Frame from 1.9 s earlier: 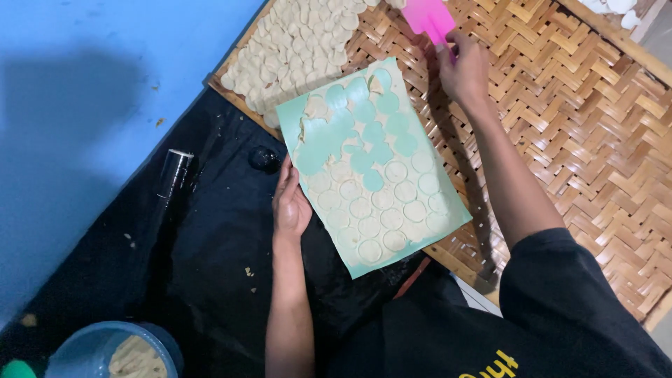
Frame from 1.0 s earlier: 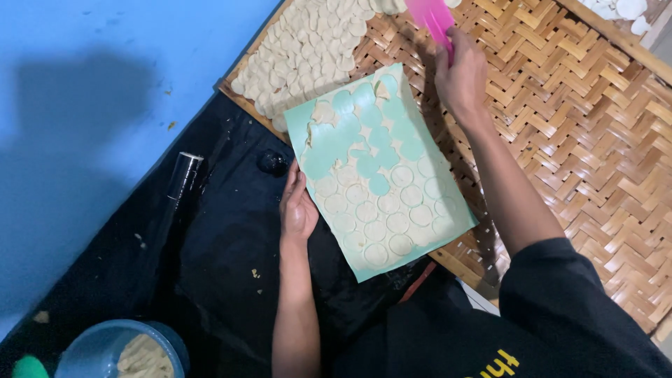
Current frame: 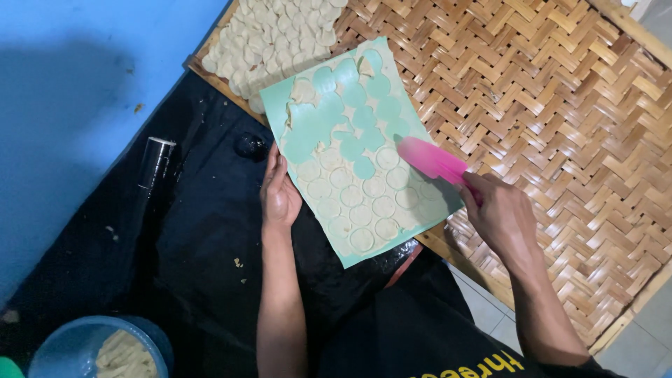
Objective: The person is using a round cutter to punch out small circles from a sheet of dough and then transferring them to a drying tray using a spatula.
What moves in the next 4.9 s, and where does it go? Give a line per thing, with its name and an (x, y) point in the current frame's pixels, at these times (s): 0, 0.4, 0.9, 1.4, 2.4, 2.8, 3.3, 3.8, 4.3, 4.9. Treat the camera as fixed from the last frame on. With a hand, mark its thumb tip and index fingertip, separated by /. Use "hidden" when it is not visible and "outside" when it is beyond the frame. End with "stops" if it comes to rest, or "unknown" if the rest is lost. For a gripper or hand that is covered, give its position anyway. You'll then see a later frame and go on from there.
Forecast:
pink spatula: (437, 164) (431, 165) (427, 135) (423, 1) (396, 121) (363, 151) (354, 132) (365, 165) (376, 146) (358, 144)
mint green plastic sheet with dough: (355, 152) (356, 151) (358, 153) (363, 152) (346, 147) (336, 139) stops
small dough circle: (387, 159) (389, 157) (390, 120) outside hidden hidden hidden hidden hidden hidden
left hand: (281, 157)/(284, 134) (280, 157)/(283, 134) (282, 158)/(284, 135) (285, 155)/(286, 132) (275, 152)/(283, 138) (264, 151)/(272, 135) stops
right hand: (459, 187)/(462, 176) (455, 185)/(458, 176) (446, 161)/(446, 153) (431, 33)/(439, 25) (418, 151)/(422, 139) (393, 176)/(391, 162) (389, 161)/(380, 143) (400, 191)/(396, 175) (403, 177)/(401, 161) (385, 166)/(384, 156)

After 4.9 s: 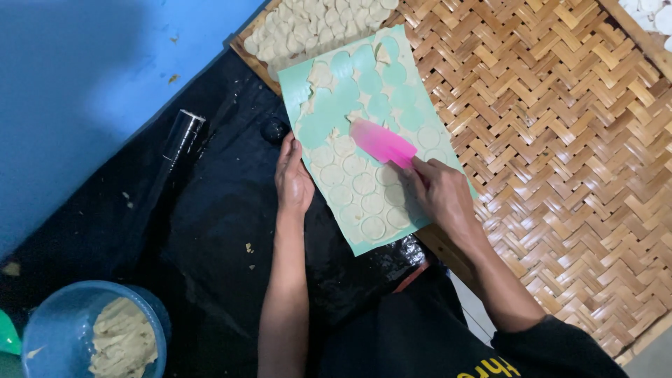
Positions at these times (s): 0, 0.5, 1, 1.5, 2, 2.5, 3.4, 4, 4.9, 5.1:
pink spatula: (387, 146) (382, 156) (418, 121) (443, 9) (458, 8) (446, 15) (382, 157) (375, 162) (383, 129) (401, 131)
small dough circle: (344, 146) (347, 146) (386, 104) outside outside outside hidden hidden hidden hidden
right hand: (411, 171)/(411, 161) (408, 177)/(406, 170) (438, 152)/(437, 146) (453, 40)/(461, 34) (467, 44)/(474, 24) (466, 47)/(467, 29) (409, 176)/(411, 165) (411, 184)/(406, 170) (404, 155)/(409, 145) (417, 164)/(425, 156)

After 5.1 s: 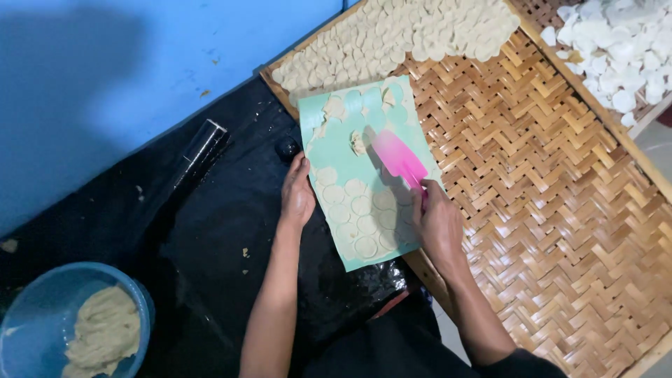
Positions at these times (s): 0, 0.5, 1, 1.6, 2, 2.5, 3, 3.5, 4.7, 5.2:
pink spatula: (402, 161) (365, 178) (356, 180) (370, 161) (369, 171) (373, 175) (388, 163) (437, 65) (464, 181) (447, 74)
small dough circle: (327, 175) (327, 175) (326, 171) (341, 150) (338, 163) (343, 168) (363, 149) (415, 47) hidden hidden
small dough circle: (423, 172) (423, 172) (423, 172) (423, 172) (423, 172) (423, 172) (423, 172) (423, 172) (431, 166) (418, 58)
left hand: (304, 160)/(314, 148) (305, 159)/(316, 145) (304, 159)/(315, 145) (299, 158)/(309, 143) (301, 157)/(311, 144) (318, 167)/(311, 142) stops
right hand: (415, 191)/(422, 185) (389, 200)/(389, 188) (380, 199)/(381, 196) (392, 184)/(392, 182) (393, 195)/(391, 194) (394, 196)/(396, 191) (410, 190)/(408, 188) (447, 90)/(455, 84) (476, 209)/(484, 203) (456, 101)/(463, 95)

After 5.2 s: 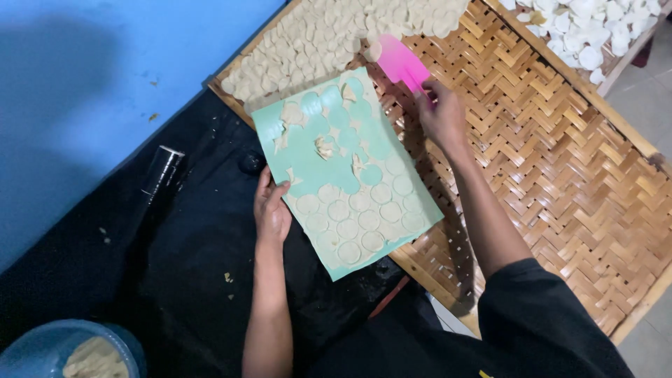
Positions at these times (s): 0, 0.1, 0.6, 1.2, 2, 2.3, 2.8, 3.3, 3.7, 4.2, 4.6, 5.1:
pink spatula: (404, 65) (397, 58) (390, 52) (438, 175) (438, 177) (426, 178) (425, 135) (388, 63) (388, 63) (435, 166) (449, 193) (439, 196)
small dough circle: (375, 49) (368, 44) (363, 35) hidden hidden hidden hidden hidden hidden hidden hidden hidden
small dough circle: (395, 166) (395, 166) (395, 166) (395, 166) (395, 166) (399, 166) (400, 119) (362, 45) (358, 47) hidden hidden hidden
right hand: (418, 93)/(424, 85) (411, 82)/(417, 74) (421, 85)/(407, 54) (452, 202)/(459, 192) (455, 203)/(459, 194) (447, 203)/(447, 195) (441, 165)/(440, 160) (403, 85)/(407, 78) (410, 93)/(406, 75) (455, 190)/(463, 180) (470, 217)/(477, 208) (461, 220)/(464, 210)

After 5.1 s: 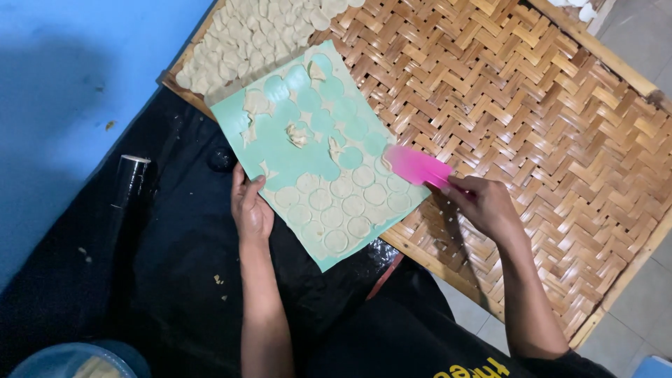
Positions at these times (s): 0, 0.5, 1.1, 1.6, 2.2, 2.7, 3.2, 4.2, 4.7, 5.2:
pink spatula: (421, 169) (403, 117) (366, 29) (379, 74) (294, 182) (297, 192) (400, 144) (350, 178) (344, 181) (360, 136)
mint green plastic sheet with dough: (319, 154) (320, 156) (321, 158) (321, 162) (325, 165) (327, 176) (322, 182) (279, 161) stops
small dough circle: (386, 162) (371, 103) (338, 14) hidden hidden hidden hidden hidden hidden hidden
small dough circle: (308, 183) (308, 183) (308, 183) (308, 183) (308, 183) (308, 183) (308, 183) (308, 183) (310, 175) (331, 121)
left hand: (262, 178)/(250, 151) (262, 180)/(249, 151) (263, 178)/(252, 152) (260, 177)/(252, 154) (260, 178)/(254, 158) (255, 179)/(258, 163) (257, 202)/(273, 191) (286, 223)/(301, 217) stops
right hand: (445, 191)/(448, 180) (426, 149)/(424, 144) (382, 55)/(386, 47) (396, 105)/(396, 84) (323, 207)/(320, 191) (327, 217)/(325, 200) (409, 190)/(406, 182) (375, 207)/(376, 192) (370, 206)/(370, 195) (381, 167)/(380, 160)

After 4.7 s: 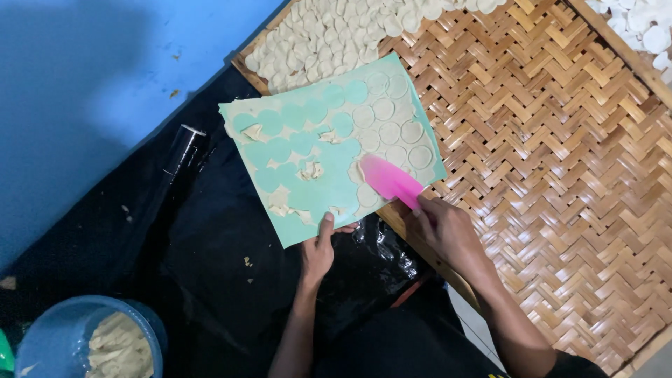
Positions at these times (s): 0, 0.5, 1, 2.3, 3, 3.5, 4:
pink spatula: (395, 182) (415, 140) (416, 54) (411, 148) (404, 150) (410, 160) (410, 170)
small dough circle: (359, 170) (388, 119) (385, 37) hidden hidden hidden hidden
small dough circle: (370, 140) (370, 140) (370, 140) (370, 140) (372, 141) (376, 153) (374, 163)
right hand: (417, 211)/(417, 200) (432, 175)/(430, 168) (429, 80)/(435, 76) (432, 174)/(432, 168) (425, 176)/(426, 168) (435, 186)/(434, 175) (438, 195)/(436, 185)

